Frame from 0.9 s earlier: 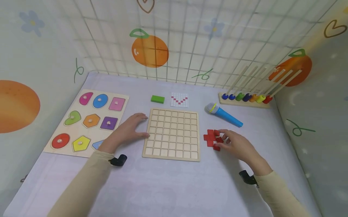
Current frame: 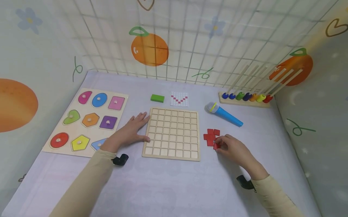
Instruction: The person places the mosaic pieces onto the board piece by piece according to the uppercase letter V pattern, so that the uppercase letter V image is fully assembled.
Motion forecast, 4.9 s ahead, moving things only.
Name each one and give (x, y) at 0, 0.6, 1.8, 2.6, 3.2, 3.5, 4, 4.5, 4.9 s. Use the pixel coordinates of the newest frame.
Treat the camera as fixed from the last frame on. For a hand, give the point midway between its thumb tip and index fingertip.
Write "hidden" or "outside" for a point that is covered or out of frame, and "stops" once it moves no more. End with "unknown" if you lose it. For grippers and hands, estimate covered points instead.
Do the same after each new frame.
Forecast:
red square mosaic tile: (216, 146) (215, 145) (198, 139) (179, 141) (173, 145) stops
right hand: (215, 148) (214, 147) (197, 139) (178, 141) (172, 146) (173, 146) (171, 146) (171, 146) (173, 144)

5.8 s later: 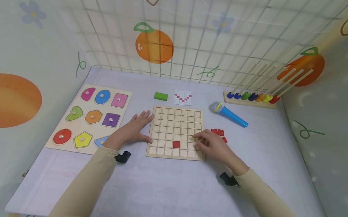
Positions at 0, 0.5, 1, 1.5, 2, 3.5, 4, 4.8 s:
red square mosaic tile: (214, 143) (214, 143) (214, 143) (213, 144) (213, 144) (201, 138) (189, 137) (176, 136)
right hand: (193, 142) (207, 141) (211, 143) (211, 145) (212, 147) (200, 137) (188, 136) (174, 136)

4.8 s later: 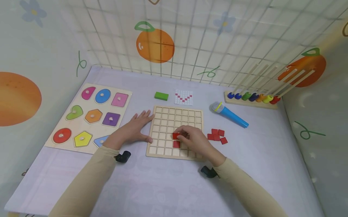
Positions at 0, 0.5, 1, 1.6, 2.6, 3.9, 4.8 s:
red square mosaic tile: (176, 136) (171, 136) stops
right hand: (175, 136) (170, 136) (168, 137) (168, 137) (170, 136) (200, 136) (207, 138)

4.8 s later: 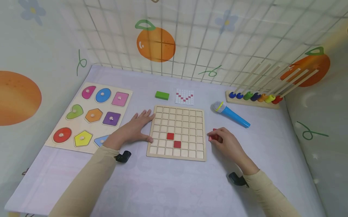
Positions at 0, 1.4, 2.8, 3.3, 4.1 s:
red square mosaic tile: (210, 138) (210, 138) (188, 132) (179, 131) (168, 128)
right hand: (208, 138) (209, 137) (187, 133) (177, 131) (167, 128)

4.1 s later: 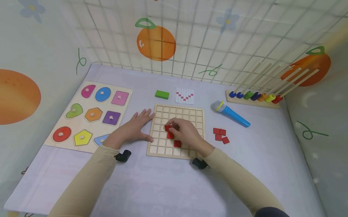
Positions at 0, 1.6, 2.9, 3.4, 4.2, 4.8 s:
right hand: (167, 127) (162, 128) (169, 128) (179, 130) (201, 133) (216, 135)

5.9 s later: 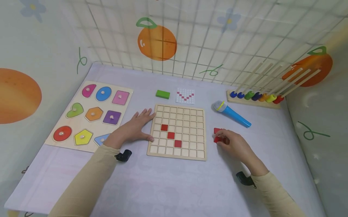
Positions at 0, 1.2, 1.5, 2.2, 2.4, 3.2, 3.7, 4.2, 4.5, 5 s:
red square mosaic tile: (217, 139) (205, 131) (198, 130) (184, 125) (179, 125) (164, 120) (160, 120) stops
right hand: (215, 141) (204, 131) (197, 129) (183, 126) (179, 125) (162, 119) (159, 119) stops

